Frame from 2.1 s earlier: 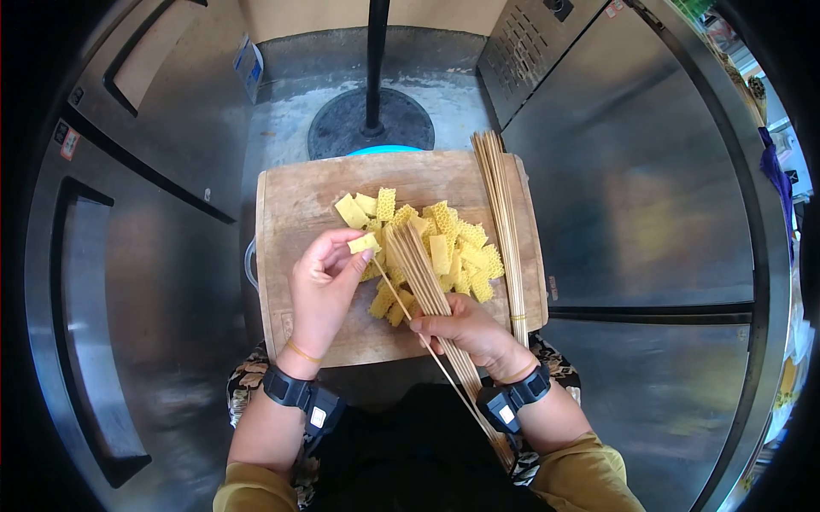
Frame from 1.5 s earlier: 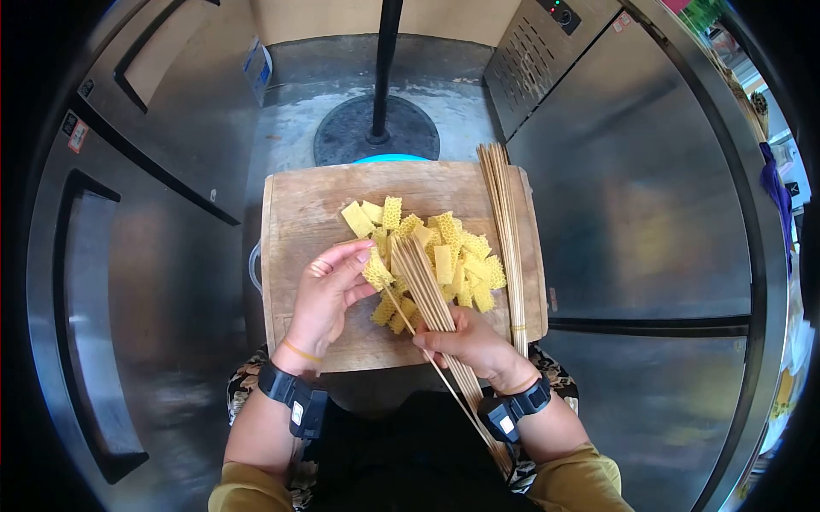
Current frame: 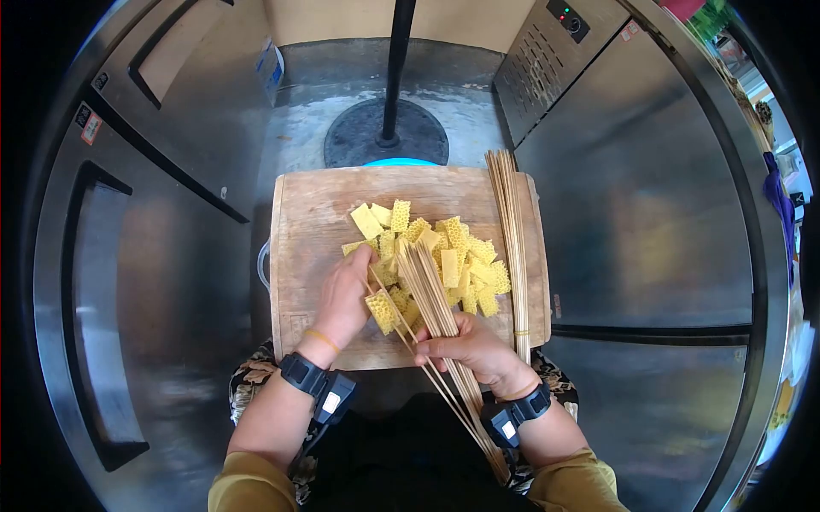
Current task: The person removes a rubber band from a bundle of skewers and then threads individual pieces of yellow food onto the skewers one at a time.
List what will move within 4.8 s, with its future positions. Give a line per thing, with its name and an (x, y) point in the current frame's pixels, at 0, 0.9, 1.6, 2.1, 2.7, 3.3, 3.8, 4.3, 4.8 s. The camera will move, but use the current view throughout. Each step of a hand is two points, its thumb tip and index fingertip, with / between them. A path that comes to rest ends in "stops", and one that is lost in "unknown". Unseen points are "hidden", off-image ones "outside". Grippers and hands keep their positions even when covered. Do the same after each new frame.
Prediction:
yellow honeycomb food piece: (382, 311) (390, 303) (395, 300) hidden hidden hidden hidden hidden hidden
yellow honeycomb food piece: (357, 248) (364, 257) (381, 267) (390, 299) (384, 301) hidden hidden hidden hidden
yellow honeycomb food piece: hidden hidden hidden (362, 248) (371, 256) (367, 269) (365, 238) (371, 246) (377, 257)
left hand: (374, 281)/(371, 263) (368, 259)/(368, 243) (370, 253)/(379, 246) (357, 254)/(353, 234) (365, 271)/(364, 255) (367, 274)/(363, 264) (366, 245)/(369, 230) (372, 253)/(378, 236) (372, 254)/(379, 251)
right hand: (422, 346)/(417, 341) (417, 343)/(415, 337) (421, 339)/(419, 335) (411, 339)/(410, 336) (412, 340)/(411, 331) (414, 344)/(414, 334) (414, 338)/(416, 331) (411, 332)/(415, 326) (410, 330)/(414, 324)

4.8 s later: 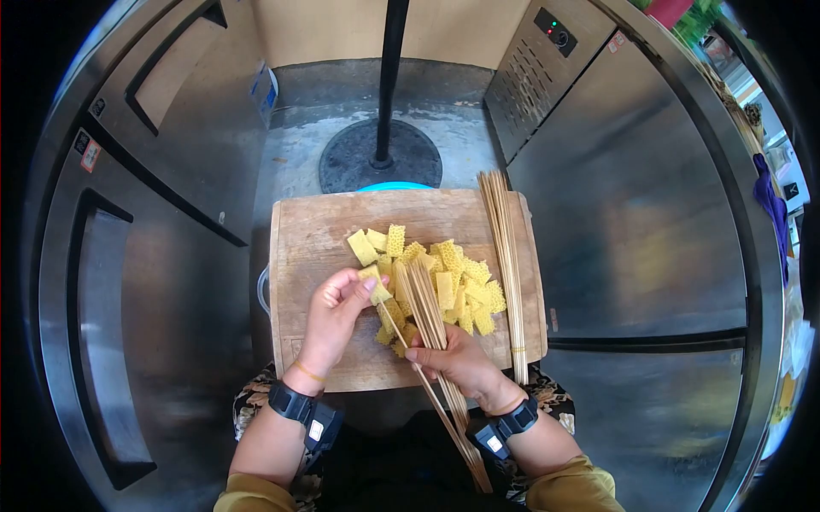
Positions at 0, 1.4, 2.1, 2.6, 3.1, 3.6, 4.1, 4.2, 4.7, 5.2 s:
loose bunch of bamboo skewers: (442, 364) (462, 366) (449, 380) (434, 372) (439, 369) stops
yellow honeycomb food piece: (374, 284) (405, 322) (392, 328) (386, 325) (381, 327) (375, 327) (379, 330) (377, 330) (379, 334) hidden
yellow honeycomb food piece: hidden hidden (359, 294) (368, 288) (371, 282) (360, 274) (375, 289) (374, 290) (380, 297) (399, 320)
left hand: (369, 281)/(376, 277) (403, 268)/(406, 239) (361, 302)/(355, 287) (364, 282)/(367, 278) (368, 281)/(370, 277) (360, 273)/(362, 259) (374, 279)/(371, 267) (369, 274)/(369, 262) (367, 283)/(377, 276) (393, 309)/(395, 306)
right hand: (408, 353)/(412, 346) (428, 360)/(429, 353) (412, 364)/(416, 359) (399, 351)/(401, 346) (409, 352)/(406, 345) (401, 352)/(404, 351) (405, 350)/(406, 348) (405, 352)/(405, 349) (404, 354)/(407, 350) (407, 345)/(411, 341)

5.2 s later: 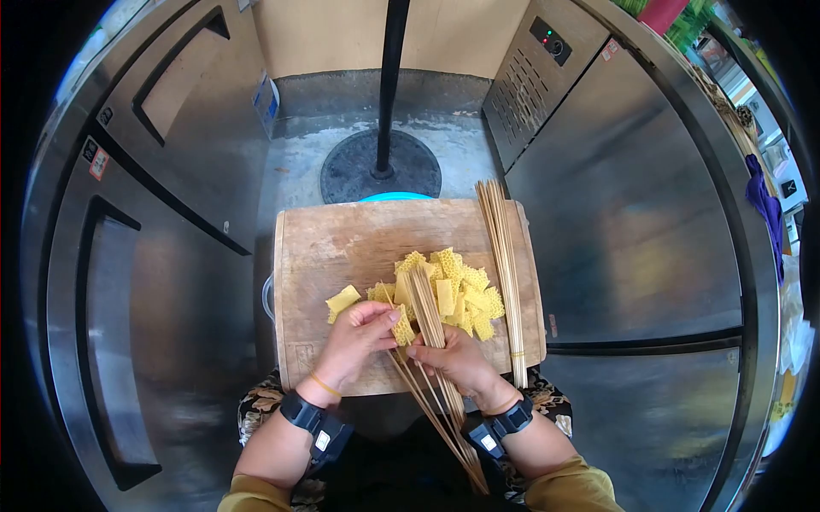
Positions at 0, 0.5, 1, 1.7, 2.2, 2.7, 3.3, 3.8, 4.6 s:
yellow honeycomb food piece: (401, 325) (403, 322) (392, 330) (388, 332) (385, 333) hidden hidden hidden hidden
yellow honeycomb food piece: (342, 300) (350, 296) (365, 274) (376, 290) (374, 298) (397, 321) (387, 328) (376, 333) (381, 332)
yellow honeycomb food piece: hidden (354, 319) (354, 319) hidden hidden hidden (351, 309) (359, 276) (379, 289)
left hand: (395, 315)/(397, 313) (344, 308)/(342, 293) (364, 280)/(366, 275) (377, 295)/(377, 285) (366, 281)/(375, 278) (365, 308)/(361, 298) (352, 312)/(343, 306) (360, 275)/(356, 264) (379, 290)/(378, 275)

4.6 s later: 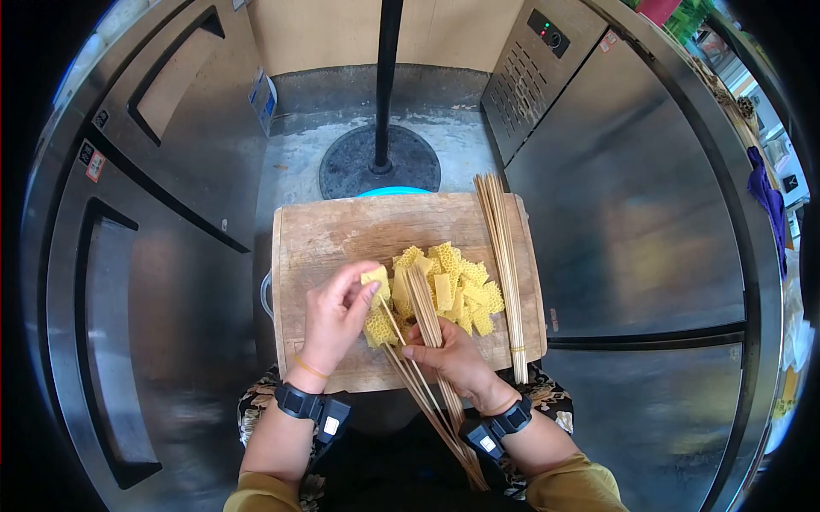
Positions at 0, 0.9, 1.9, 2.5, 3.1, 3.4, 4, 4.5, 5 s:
yellow honeycomb food piece: (375, 284) (407, 319) (390, 327) hidden hidden hidden hidden hidden hidden
yellow honeycomb food piece: hidden (381, 295) (357, 269) (371, 280) (368, 277) (372, 273) (395, 319) (398, 318) (389, 322)
left hand: (375, 285)/(374, 270) (369, 285)/(361, 273) (355, 264)/(349, 254) (371, 283)/(363, 274) (362, 276)/(367, 266) (368, 276)/(375, 280) (354, 279)/(356, 270) (366, 302)/(362, 291) (367, 297)/(362, 287)
right hand: (403, 350)/(410, 335) (417, 345)/(423, 327) (407, 357)/(413, 337) (407, 354)/(416, 331) (408, 350)/(418, 325) (408, 347)/(417, 324) (409, 350)/(416, 330) (421, 347)/(417, 326) (415, 352)/(417, 331)

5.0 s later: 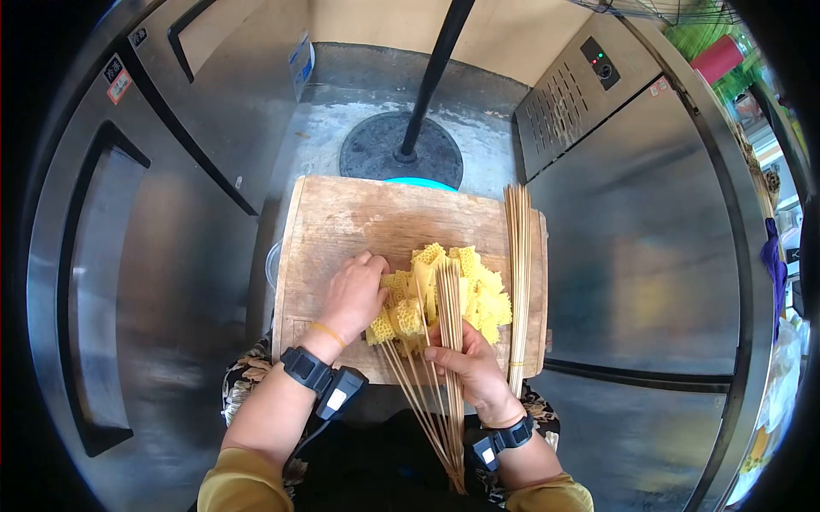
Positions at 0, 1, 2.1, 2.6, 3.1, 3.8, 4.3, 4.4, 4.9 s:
yellow honeycomb food piece: (392, 284) (381, 259) (407, 312) (416, 314) (410, 318) (400, 320) (396, 322) stops
yellow honeycomb food piece: hidden hidden hidden (404, 280) (395, 274) (382, 264) (383, 267) (386, 269) (404, 289)
left hand: (383, 287)/(380, 276) (381, 258)/(374, 245) (406, 294)/(412, 294) (394, 291)/(399, 271) (388, 295)/(395, 280) (387, 264)/(385, 234) (390, 266)/(387, 236) (393, 268)/(390, 241) (404, 288)/(411, 278)
right hand: (429, 353)/(434, 332) (410, 354)/(418, 336) (416, 355)/(426, 335) (436, 352)/(439, 330) (434, 354)/(434, 334) (417, 355)/(425, 337) stops

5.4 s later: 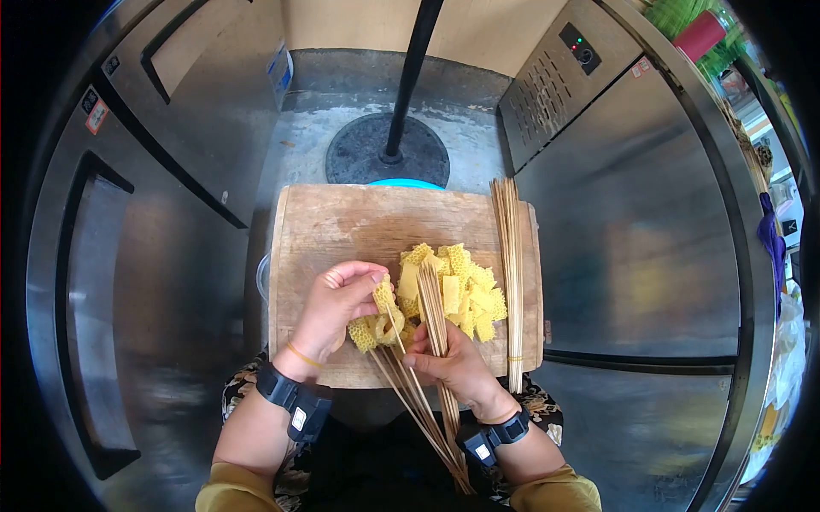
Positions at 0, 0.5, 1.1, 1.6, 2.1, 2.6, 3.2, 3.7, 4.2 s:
loose bunch of bamboo skewers: (441, 366) (452, 366) (450, 365) (447, 365) (451, 364) (451, 365) (451, 364) (452, 364) (472, 361)
yellow honeycomb food piece: (384, 296) (409, 318) (397, 319) (394, 321) (396, 321) (394, 321) (393, 324) hidden hidden
yellow honeycomb food piece: (409, 280) (410, 279) (356, 234) (386, 261) (389, 259) (396, 266) (397, 279) (408, 298) (418, 319)
left hand: (378, 273)/(383, 271) (406, 280)/(396, 275) (367, 238)/(366, 233) (392, 265)/(393, 256) (388, 256)/(391, 239) (396, 267)/(402, 256) (393, 264)/(404, 265) (405, 280)/(416, 284) (410, 295)/(400, 280)
right hand: (408, 357)/(417, 335) (421, 353)/(431, 333) (435, 346)/(431, 328) (422, 350)/(424, 335) (425, 350)/(428, 335) (420, 348)/(427, 333) (419, 351)/(427, 335) (417, 346)/(426, 327) (453, 346)/(454, 327)

